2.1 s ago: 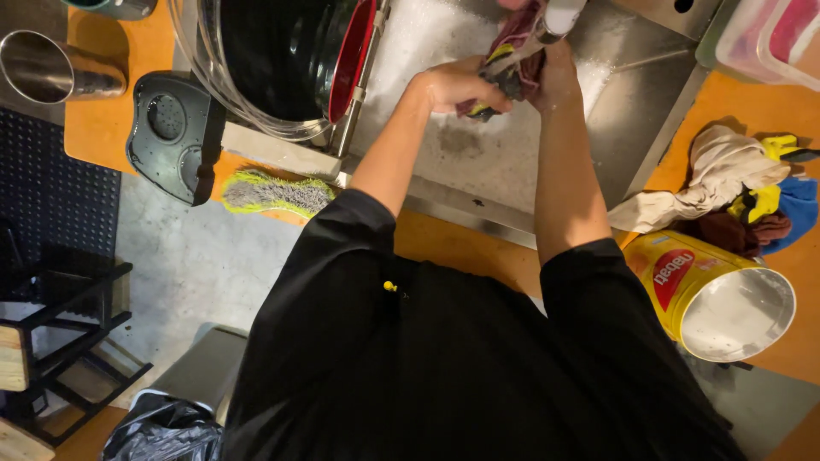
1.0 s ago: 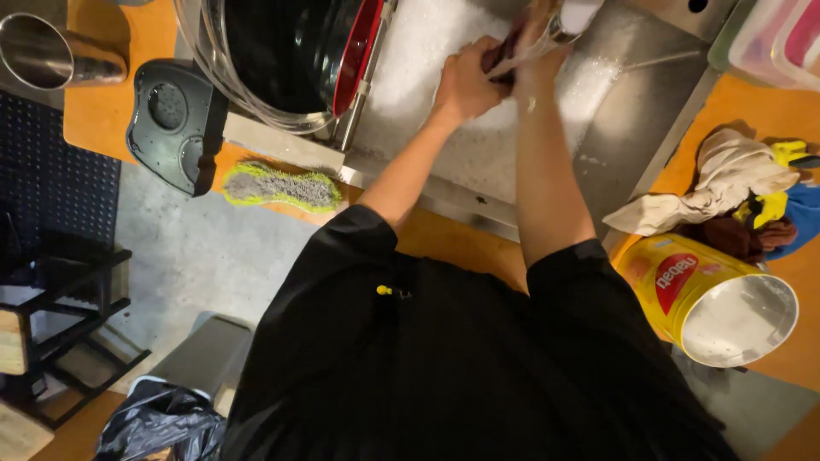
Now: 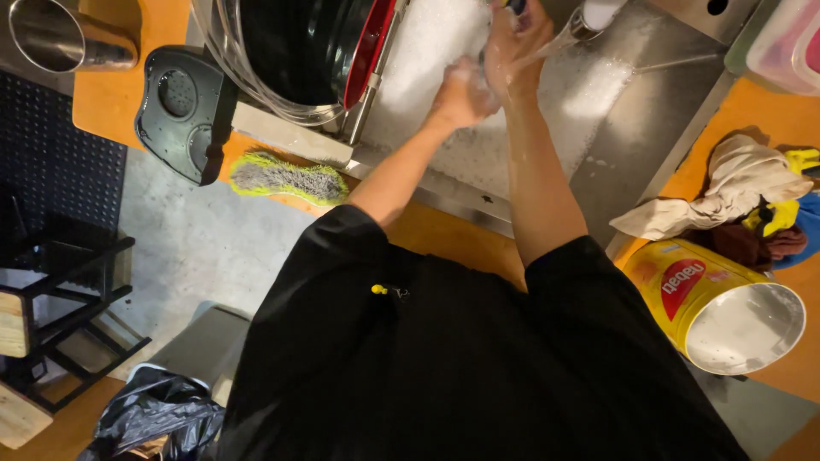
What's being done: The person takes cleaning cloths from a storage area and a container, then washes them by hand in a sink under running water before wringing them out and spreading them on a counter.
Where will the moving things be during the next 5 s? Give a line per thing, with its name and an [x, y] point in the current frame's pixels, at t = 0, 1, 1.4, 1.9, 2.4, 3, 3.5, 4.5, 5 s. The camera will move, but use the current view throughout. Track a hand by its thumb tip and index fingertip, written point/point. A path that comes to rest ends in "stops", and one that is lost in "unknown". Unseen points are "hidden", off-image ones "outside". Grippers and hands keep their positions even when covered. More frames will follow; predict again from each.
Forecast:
bunch of maroon, grey and yellow cloths: [497, 45] [485, 54] [512, 50] [507, 59] [500, 81] [474, 76] [500, 83] [502, 49] [515, 57]
left hand: [500, 90]/[488, 69] [497, 108]/[496, 96] [513, 77]/[507, 34] [488, 23]/[502, 37] [495, 47]/[496, 33] [464, 75]/[470, 52] [489, 66]/[499, 46] [505, 91]/[492, 60] [514, 94]/[509, 54]
right hand: [502, 7]/[501, 8] [473, 25]/[490, 26] [544, 6]/[557, 2] [524, 57]/[564, 30] [481, 89]/[504, 62] [473, 88]/[485, 69] [485, 102]/[492, 100] [505, 24]/[508, 22] [527, 26]/[535, 21]

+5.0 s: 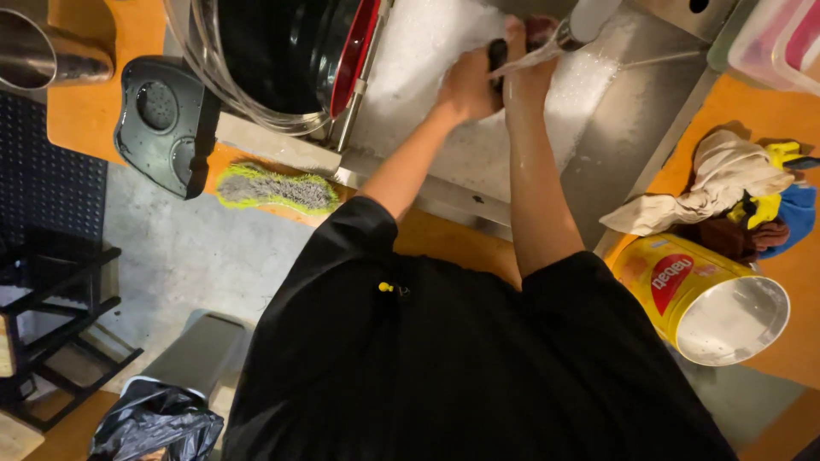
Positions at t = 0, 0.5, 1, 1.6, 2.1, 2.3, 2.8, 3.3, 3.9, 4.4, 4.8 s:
bunch of maroon, grey and yellow cloths: [506, 54] [483, 87] [493, 45] [500, 54] [478, 73] [478, 59] [499, 56] [492, 70] [474, 45] [492, 58] [472, 86]
left hand: [505, 91]/[500, 51] [479, 130]/[482, 122] [509, 82]/[503, 61] [502, 86]/[488, 49] [491, 107]/[494, 95] [492, 94]/[485, 85] [500, 87]/[492, 41] [482, 113]/[486, 85] [500, 84]/[493, 55] [491, 86]/[493, 45] [470, 130]/[487, 108]
right hand: [518, 23]/[526, 17] [482, 70]/[486, 54] [503, 9]/[499, 7] [524, 3]/[516, 5] [473, 27]/[471, 31] [480, 8]/[475, 27] [535, 13]/[535, 9] [529, 37]/[514, 24] outside/[480, 12] [523, 3]/[509, 4] [483, 42]/[466, 37]

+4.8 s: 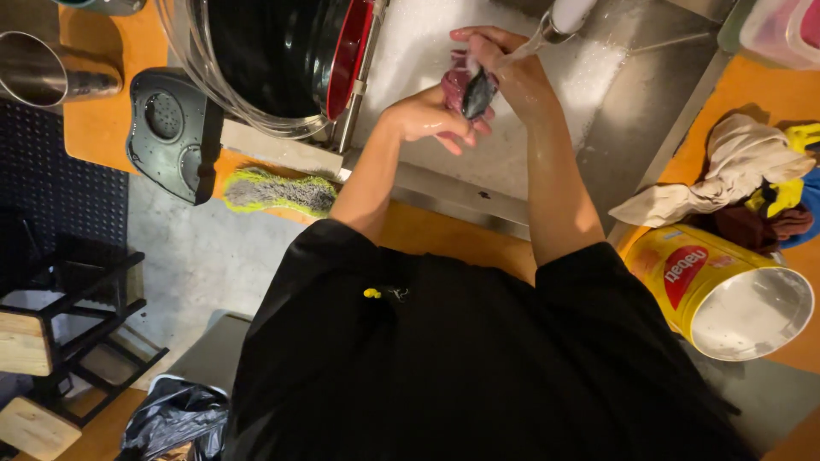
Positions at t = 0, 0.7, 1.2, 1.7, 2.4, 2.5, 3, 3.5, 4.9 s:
bunch of maroon, grey and yellow cloths: [469, 87] [481, 57] [497, 61] [471, 86] [509, 38] [509, 36] [469, 53] [469, 65] [481, 63]
left hand: [469, 131]/[486, 108] [501, 83]/[487, 81] [501, 92]/[496, 65] [473, 127]/[483, 117] [516, 62]/[507, 1] [514, 61]/[508, 6] [474, 100]/[469, 79] [489, 105]/[485, 101] [502, 104]/[498, 92]
right hand: [477, 42]/[460, 38] outside/[491, 10] [522, 8]/[508, 2] [464, 44]/[451, 38] outside/[530, 0] outside [486, 21]/[475, 26] [464, 16]/[462, 33] [478, 6]/[475, 39]

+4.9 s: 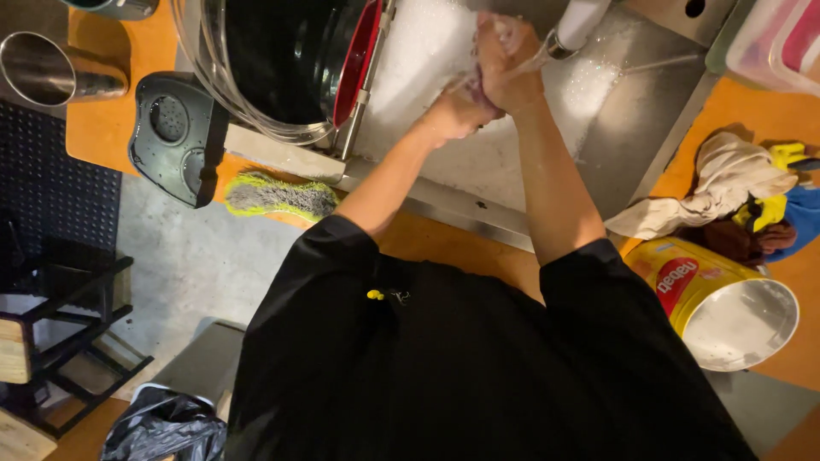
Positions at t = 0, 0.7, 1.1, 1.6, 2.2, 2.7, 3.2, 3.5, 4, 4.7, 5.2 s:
bunch of maroon, grey and yellow cloths: [484, 72] [487, 63] [483, 76] [491, 70] [474, 94] [489, 57] [504, 57] [480, 79] [483, 66] [474, 92] [493, 57]
left hand: [504, 112]/[500, 101] [491, 109]/[482, 87] [497, 120]/[498, 112] [497, 100]/[480, 62] [477, 137]/[490, 129] [508, 81]/[498, 55] [502, 93]/[490, 65] [480, 126]/[480, 114] [503, 93]/[492, 73] [474, 138]/[489, 115] [514, 100]/[513, 70]
right hand: [483, 17]/[480, 49] [518, 32]/[502, 35] [487, 23]/[476, 37] [516, 9]/[513, 14] [476, 51]/[467, 54] [507, 7]/[510, 15] [531, 22]/[528, 23] [495, 32]/[482, 37] [496, 5]/[496, 25] [485, 68]/[472, 54] [492, 7]/[488, 31]

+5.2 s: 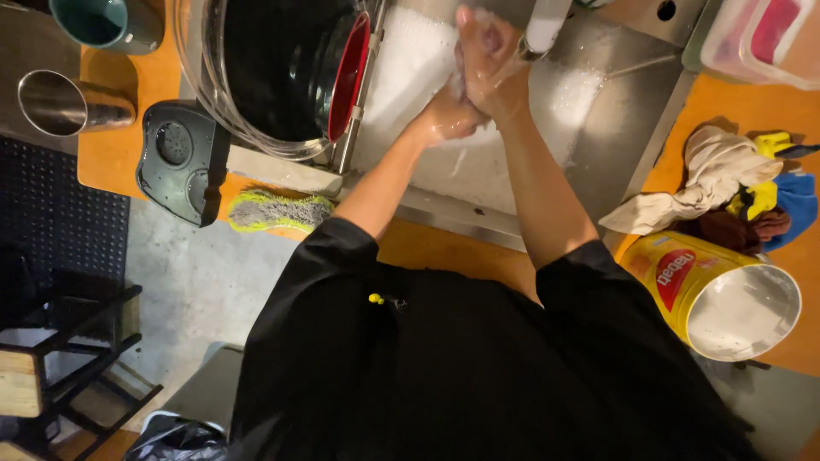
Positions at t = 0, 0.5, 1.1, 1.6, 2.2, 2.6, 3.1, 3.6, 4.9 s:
bunch of maroon, grey and yellow cloths: [470, 72] [487, 77] [463, 88] [465, 80] [469, 92] [473, 81] [470, 83] [460, 122] [480, 73]
left hand: [495, 111]/[491, 82] [481, 93]/[472, 73] [477, 126]/[480, 115] [485, 86]/[468, 73] [473, 141]/[486, 122] [486, 122]/[489, 110] [473, 96]/[462, 73] [465, 135]/[461, 127] [492, 116]/[491, 109]
right hand: [465, 25]/[463, 47] [517, 16]/[504, 32] [468, 42]/[452, 52] [484, 20]/[485, 28] [491, 43]/[474, 61] [483, 28]/[487, 30] [500, 23]/[498, 26] [477, 59]/[473, 72] [487, 21]/[490, 24]

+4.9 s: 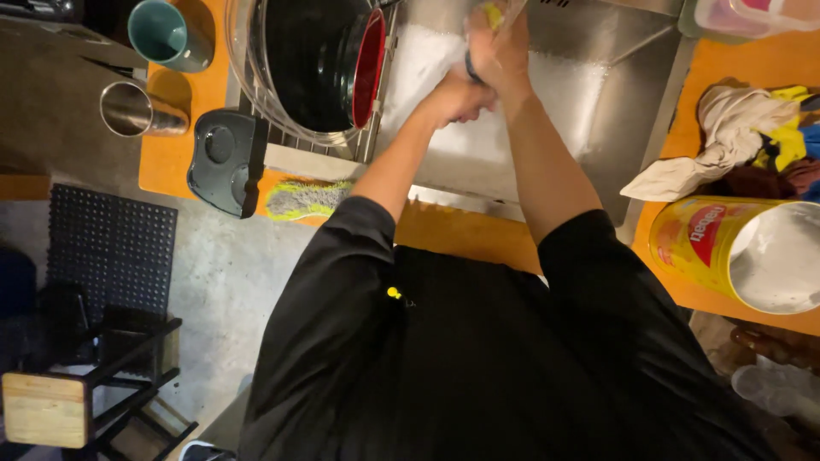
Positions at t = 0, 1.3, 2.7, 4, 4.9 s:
bunch of maroon, grey and yellow cloths: [479, 59] [477, 72] [523, 143] [529, 161] [542, 166]
left hand: [495, 94]/[494, 90] [498, 94]/[483, 76] [521, 152]/[513, 141] [504, 64]/[485, 95] outside
right hand: [479, 14]/[482, 18] [483, 24]/[478, 30] [559, 88]/[541, 114] [547, 115]/[542, 128] [562, 126]/[557, 140]

